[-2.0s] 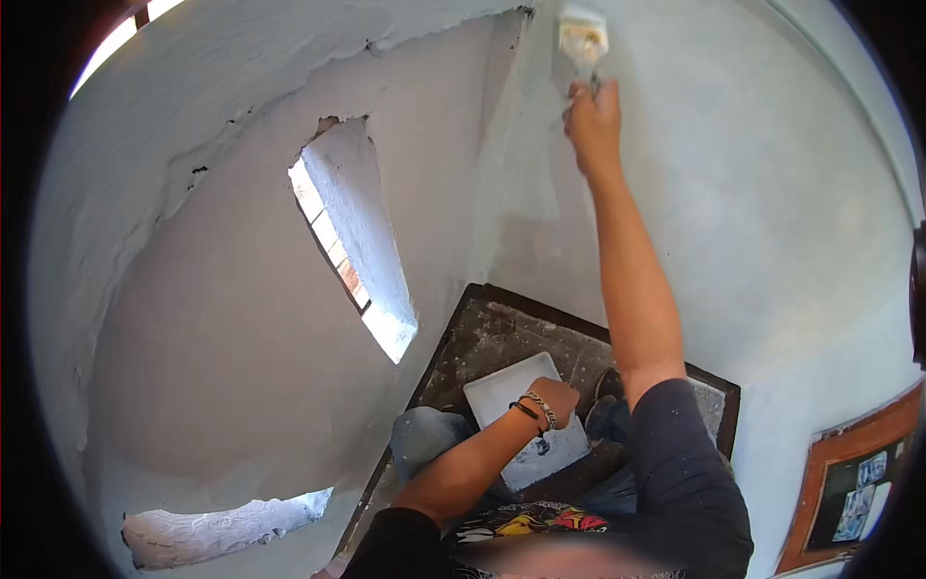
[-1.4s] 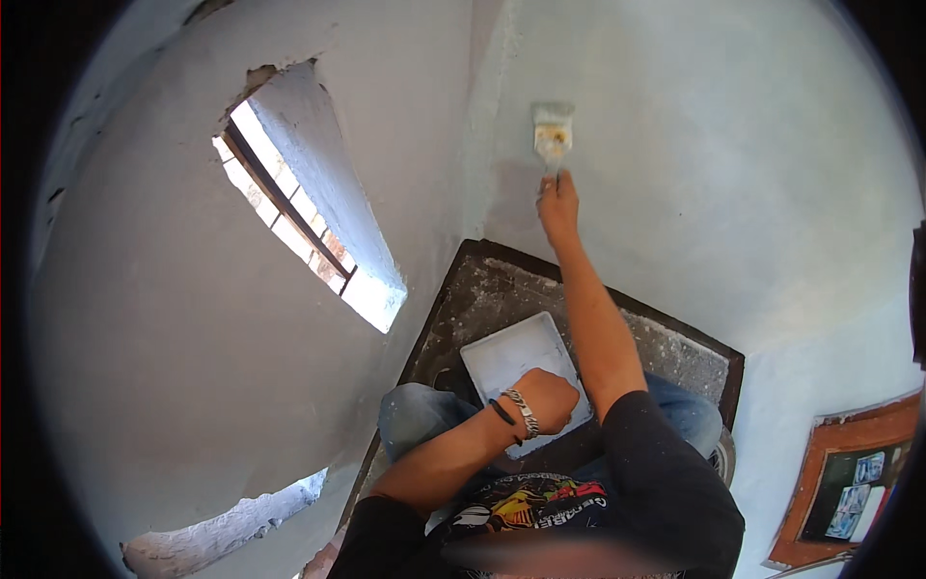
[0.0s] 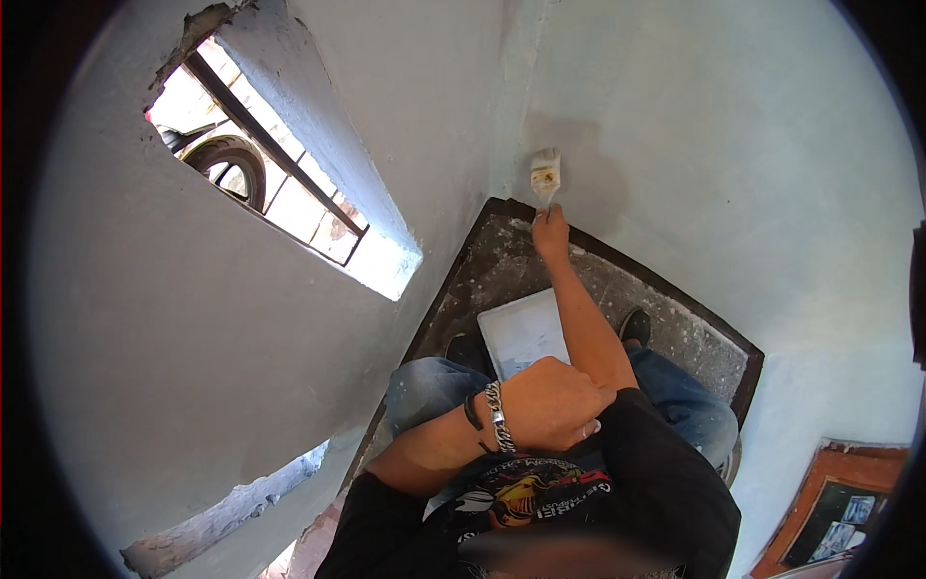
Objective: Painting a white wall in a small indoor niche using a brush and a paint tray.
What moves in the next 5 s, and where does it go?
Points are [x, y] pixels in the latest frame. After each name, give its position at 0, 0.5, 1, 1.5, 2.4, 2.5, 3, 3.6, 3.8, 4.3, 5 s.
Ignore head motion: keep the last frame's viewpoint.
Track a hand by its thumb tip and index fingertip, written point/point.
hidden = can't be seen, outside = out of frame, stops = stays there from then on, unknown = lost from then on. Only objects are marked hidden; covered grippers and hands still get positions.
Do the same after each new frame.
paint-stained white paintbrush: [546, 181] [553, 147] [563, 93] [533, 197] [564, 95] [570, 82] [575, 178] [530, 226] [545, 210] [547, 264] [552, 341]
left hand: [590, 424]/[596, 397] [593, 419]/[599, 395] [587, 415]/[590, 394] [585, 418]/[589, 394] [580, 408]/[582, 387] [580, 409]/[580, 388] [581, 414]/[581, 396] [575, 430]/[588, 403] [575, 431]/[590, 401] [589, 444]/[595, 427] [586, 456]/[589, 445]
right hand: [540, 204]/[547, 207] [558, 184]/[566, 180] [582, 134]/[591, 136] [538, 223]/[546, 220] [560, 122]/[554, 128] [569, 110]/[561, 115] [573, 205]/[572, 211] [533, 236]/[530, 239] [542, 217]/[540, 220] [560, 290]/[554, 293] [556, 352]/[566, 350]

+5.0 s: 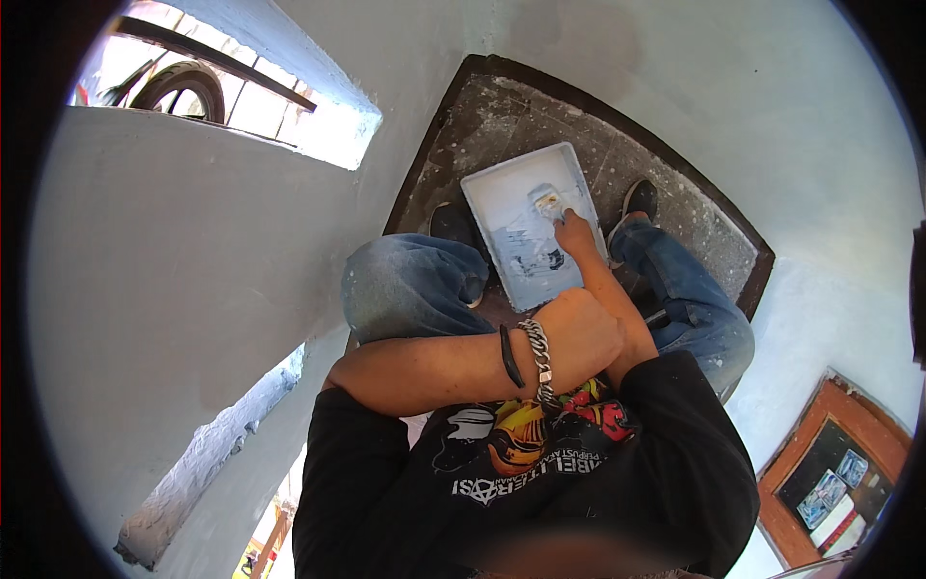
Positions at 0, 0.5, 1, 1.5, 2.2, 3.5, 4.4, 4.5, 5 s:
paint-stained white paintbrush: [550, 207] [568, 226] [579, 231] [555, 95] [541, 70] [521, 54] [529, 43] [527, 63] [521, 84]
left hand: [590, 345]/[593, 331] [591, 345]/[591, 335] [589, 346]/[593, 332] [570, 329]/[583, 304] [571, 315]/[575, 292] [579, 312]/[584, 282] [570, 317]/[581, 277] [570, 316]/[583, 275] [575, 303]/[582, 276]
right hand: [555, 220]/[566, 218] [579, 228]/[575, 233] [587, 237]/[584, 246] [561, 108]/[554, 115] [543, 89]/[537, 93] [545, 52]/[542, 51] [549, 41]/[553, 39] [559, 65]/[565, 65] [537, 112]/[545, 105]

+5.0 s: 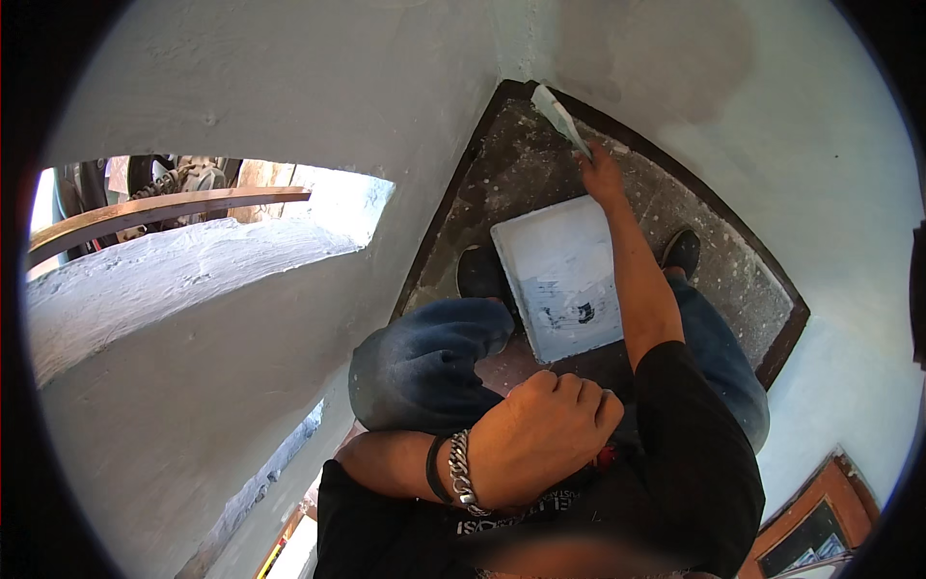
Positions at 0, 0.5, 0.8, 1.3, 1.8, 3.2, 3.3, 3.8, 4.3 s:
paint-stained white paintbrush: [560, 117] [568, 105] [594, 118] [617, 134] [640, 149] [593, 126] [574, 110] [642, 153] [618, 150]
left hand: [579, 428]/[592, 401] [574, 427]/[593, 399] [581, 428]/[592, 399] [579, 429]/[598, 399] [584, 420]/[596, 399] [605, 429]/[620, 407] [602, 419]/[617, 397] [596, 428]/[615, 405] [588, 418]/[613, 393]
right hand: [577, 151]/[586, 143] [584, 140]/[590, 126] [605, 152]/[612, 138] [624, 172]/[631, 157] [640, 182]/[649, 169] [615, 165]/[620, 148] [596, 146]/[600, 129] [642, 189]/[649, 186] [608, 166]/[611, 168]

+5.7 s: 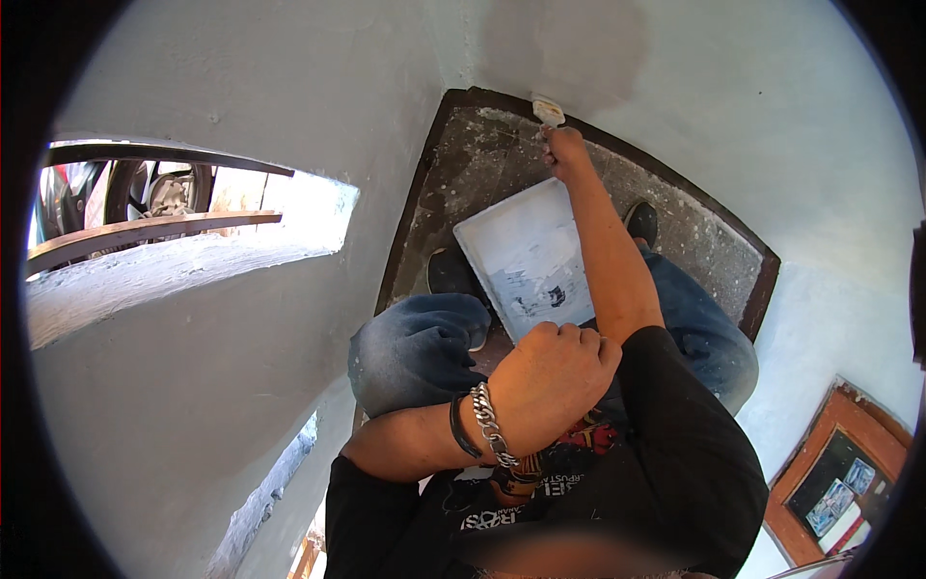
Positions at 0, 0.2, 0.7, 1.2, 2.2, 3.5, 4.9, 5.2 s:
paint-stained white paintbrush: [550, 113] [542, 103] [546, 125] [549, 119] [586, 129] [486, 107] [573, 142] [572, 134]
right hand: [540, 124]/[540, 129] [536, 130]/[536, 133] [543, 141]/[543, 141] [544, 137]/[546, 136] [582, 143]/[584, 146] [489, 121]/[491, 125] [576, 157]/[579, 161] [577, 144]/[580, 148]

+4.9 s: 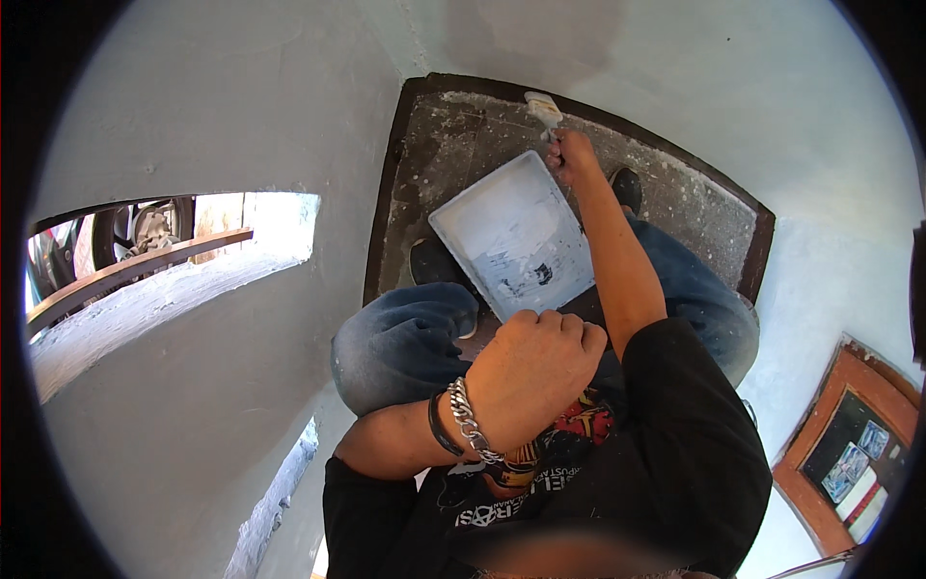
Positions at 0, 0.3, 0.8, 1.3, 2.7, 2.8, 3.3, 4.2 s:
paint-stained white paintbrush: [547, 113] [545, 106] [565, 94] [580, 106] [549, 88] [549, 87] [540, 88] [570, 91]
left hand: [563, 365]/[575, 340] [560, 366]/[573, 338] [582, 366]/[586, 346] [577, 401]/[579, 374] [578, 401]/[577, 376] [580, 400]/[577, 376] [581, 403]/[578, 376] [580, 396]/[583, 367]
right hand: [552, 128]/[556, 132] [552, 115]/[555, 119] [574, 97]/[572, 98] [604, 125]/[607, 115] [563, 86]/[563, 83] [563, 84]/[563, 81] [554, 86]/[555, 84] [590, 97]/[590, 93]

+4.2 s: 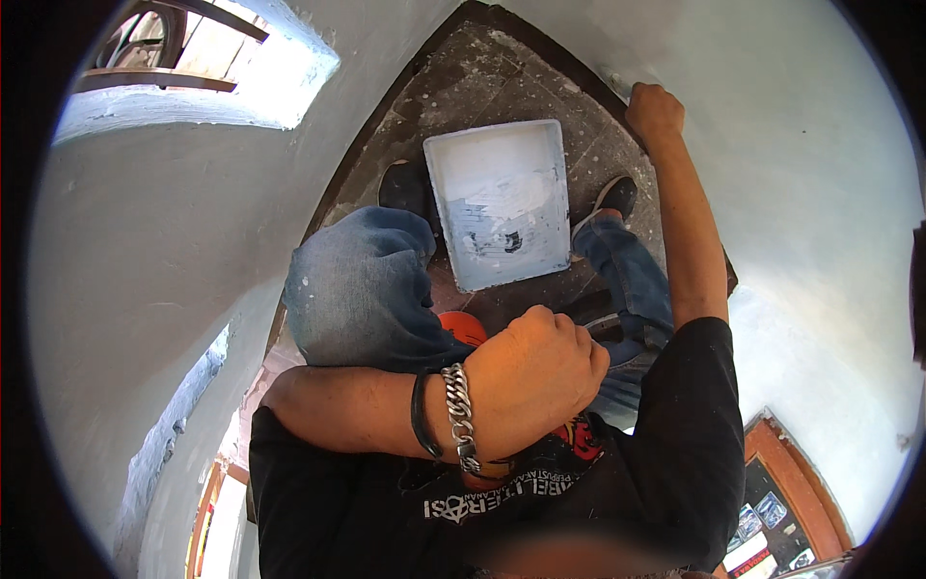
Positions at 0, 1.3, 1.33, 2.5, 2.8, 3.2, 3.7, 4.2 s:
paint-stained white paintbrush: [624, 87] [617, 74] [623, 73] [623, 89] [622, 91] [679, 78] [605, 100] [641, 97]
left hand: [555, 382]/[568, 353] [555, 380]/[562, 352] [555, 380]/[562, 352] [551, 380]/[564, 349] [553, 379]/[564, 348] [550, 359]/[558, 339] [555, 258]/[566, 220] [453, 354]/[437, 313]
right hand: [640, 102]/[640, 98] [635, 83]/[635, 82] [642, 85]/[642, 84] [639, 103]/[639, 102] [638, 102]/[637, 101] [704, 109]/[701, 105] [658, 128]/[657, 127] [640, 128]/[639, 115]

